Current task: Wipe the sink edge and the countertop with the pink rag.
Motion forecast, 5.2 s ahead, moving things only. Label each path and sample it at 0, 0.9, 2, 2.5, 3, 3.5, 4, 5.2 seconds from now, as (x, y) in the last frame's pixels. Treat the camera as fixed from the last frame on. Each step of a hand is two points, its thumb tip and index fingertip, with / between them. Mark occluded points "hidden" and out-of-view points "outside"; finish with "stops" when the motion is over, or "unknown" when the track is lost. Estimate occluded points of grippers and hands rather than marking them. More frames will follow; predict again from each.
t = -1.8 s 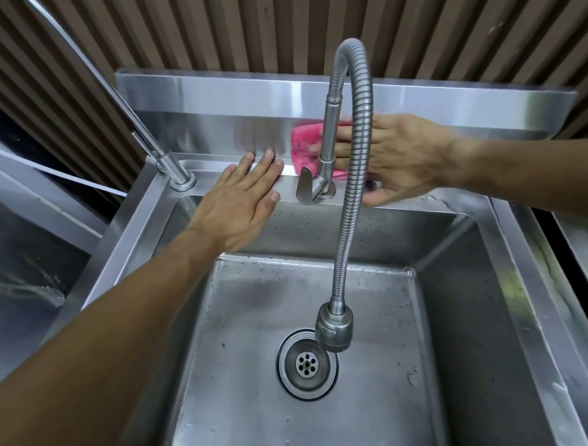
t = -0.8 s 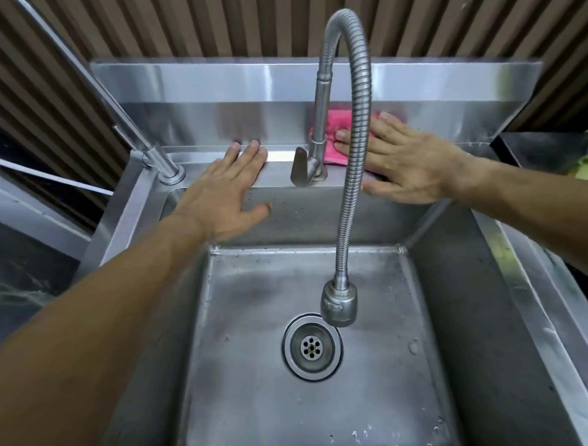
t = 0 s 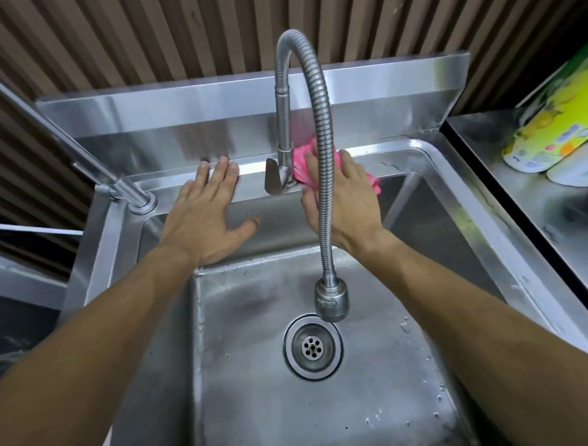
pink rag: (323, 166) (358, 156) (363, 115) (440, 88) (367, 135) (409, 133) (409, 136) (432, 131)
left hand: (256, 218)/(233, 159) (259, 214)/(260, 160) (259, 212)/(260, 164) (257, 218)/(253, 174) (256, 216)/(258, 172) (257, 214)/(261, 166) (256, 243)/(276, 214) (370, 170)/(370, 145)
right hand: (304, 182)/(308, 151) (344, 167)/(361, 134) (334, 112)/(387, 111) (410, 77)/(455, 89) (336, 153)/(381, 135) (377, 150)/(411, 124) (380, 148)/(402, 125) (401, 147)/(430, 121)

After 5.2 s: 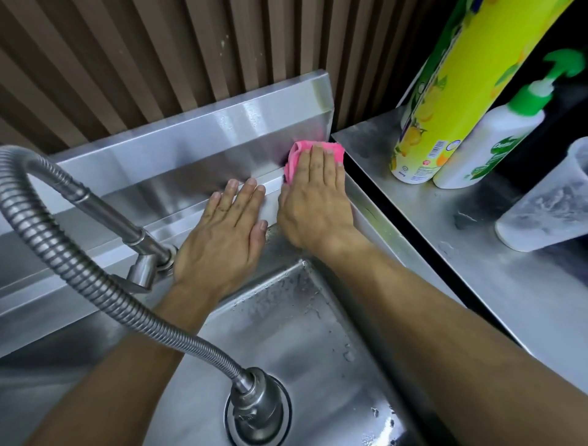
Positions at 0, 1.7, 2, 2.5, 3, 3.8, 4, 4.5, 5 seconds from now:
pink rag: (314, 161) (309, 166) (318, 161) (320, 159) (344, 185) (372, 213) (420, 272) (417, 269) (435, 289)
left hand: (260, 221)/(255, 187) (322, 269)/(325, 238) (272, 200)/(261, 174) (271, 212)/(259, 185) (273, 214)/(262, 186) (318, 194)/(317, 166) (328, 199)/(326, 167) (331, 194)/(334, 163) (367, 236)/(379, 202)
right hand: (286, 186)/(311, 149) (289, 190)/(305, 153) (296, 185)/(318, 149) (296, 176)/(321, 144) (324, 208)/(347, 177) (357, 239)/(377, 202) (404, 305)/(423, 256) (400, 295)/(417, 249) (414, 316)/(438, 268)

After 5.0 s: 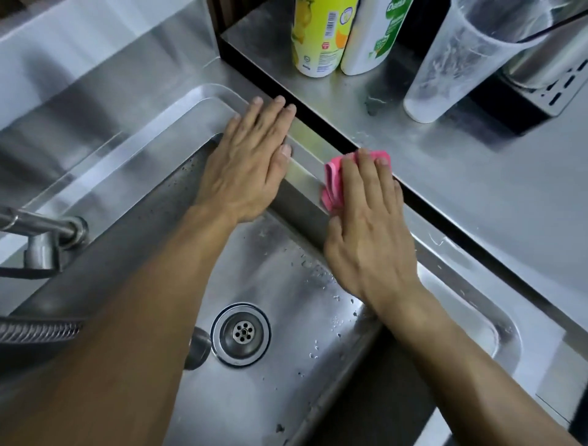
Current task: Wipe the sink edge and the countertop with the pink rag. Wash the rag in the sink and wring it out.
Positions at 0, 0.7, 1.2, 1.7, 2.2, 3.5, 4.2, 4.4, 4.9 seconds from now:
pink rag: (355, 179) (353, 181) (378, 204) (425, 240) (501, 306) (477, 388) (265, 402) (228, 405) (211, 389)
metal faucet lever handle: (22, 273) (22, 273) (22, 273) (22, 273) (22, 273) (22, 273) (22, 273) (22, 273) (3, 261)
left hand: (285, 146)/(289, 106) (304, 152)/(303, 109) (349, 199)/(360, 158) (396, 235)/(399, 185) (429, 266)/(434, 217) (435, 271)/(426, 220) (201, 439)/(209, 395) (111, 441)/(119, 397) (90, 308)/(16, 250)
right hand: (340, 209)/(355, 158) (350, 216)/(360, 171) (372, 235)/(386, 188) (428, 271)/(429, 222) (499, 349)/(491, 291) (490, 434)/(465, 383) (273, 401)/(235, 385) (244, 405)/(201, 386) (228, 384)/(181, 376)

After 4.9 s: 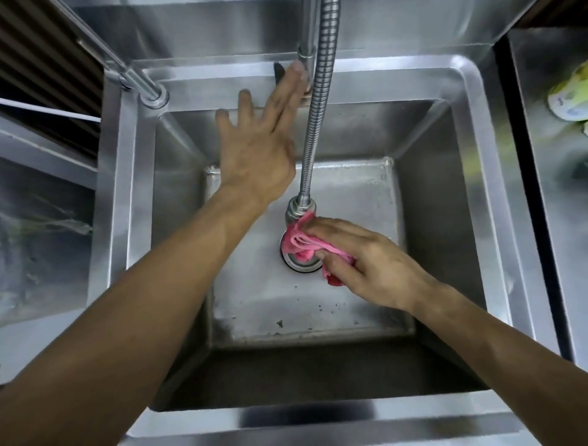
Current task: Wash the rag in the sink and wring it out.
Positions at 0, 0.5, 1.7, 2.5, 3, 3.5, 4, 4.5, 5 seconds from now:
pink rag: (314, 246) (302, 278) (308, 277) (305, 267) (308, 294) (308, 243) (306, 243) (299, 289) (327, 273)
metal faucet lever handle: (280, 75) (271, 93) (271, 93) (271, 93) (271, 93) (268, 88) (286, 87) stops
left hand: (285, 142)/(294, 74) (266, 203)/(273, 188) (292, 231)/(300, 250) (288, 230)/(291, 245) (268, 185)/(277, 190) (287, 87)/(278, 95) (284, 142)/(272, 134) (308, 299)/(312, 296) (306, 270)/(320, 256)
right hand: (324, 254)/(305, 223) (310, 279)/(292, 256) (306, 237)/(301, 244) (305, 235)/(298, 237) (313, 287)/(290, 271) (321, 235)/(296, 210) (314, 236)/(292, 211) (311, 292)/(306, 256) (332, 274)/(302, 291)

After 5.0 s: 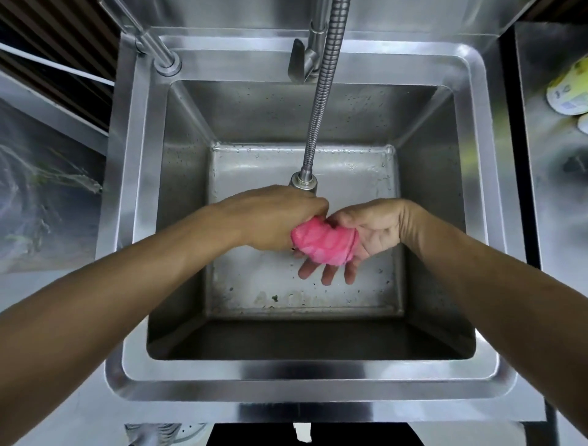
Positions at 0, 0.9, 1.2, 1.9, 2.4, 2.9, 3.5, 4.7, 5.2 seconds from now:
pink rag: (323, 242) (301, 252) (308, 244) (304, 237) (309, 242) (306, 238) (318, 237) (321, 225) (319, 230)
left hand: (304, 239)/(318, 227) (316, 269)/(302, 262) (299, 266)/(292, 254) (280, 223)/(291, 217) (294, 251)/(294, 247) (292, 248)/(290, 245) (303, 249)/(303, 236) (298, 221)/(297, 205) (298, 241)/(294, 240)
right hand: (328, 236)/(298, 260) (305, 242)/(298, 223) (308, 269)/(305, 233) (299, 271)/(315, 253) (313, 244)/(307, 233) (313, 240)/(308, 233) (317, 260)/(323, 241) (313, 250)/(328, 246) (316, 236)/(326, 232)

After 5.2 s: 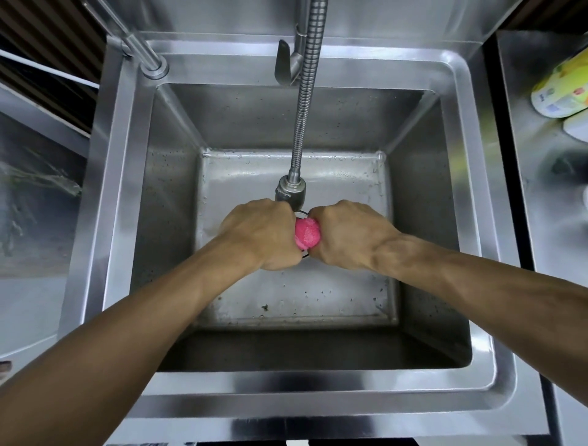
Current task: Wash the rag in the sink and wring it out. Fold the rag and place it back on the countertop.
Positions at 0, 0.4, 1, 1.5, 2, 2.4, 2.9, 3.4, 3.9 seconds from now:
pink rag: (307, 233) (301, 237) (304, 241) (305, 230) (302, 243) (292, 229) (411, 287) hidden outside
left hand: (285, 245)/(282, 243) (286, 270)/(279, 257) (299, 270)/(291, 260) (288, 244)/(294, 218) (289, 227)/(292, 230) (273, 219)/(275, 217) (367, 237)/(415, 221) unknown
right hand: (304, 240)/(315, 235) (299, 236)/(309, 228) (310, 244)/(308, 234) (317, 234)/(314, 238) (327, 205)/(341, 240) (309, 237)/(313, 220) (464, 291)/(477, 267) unknown

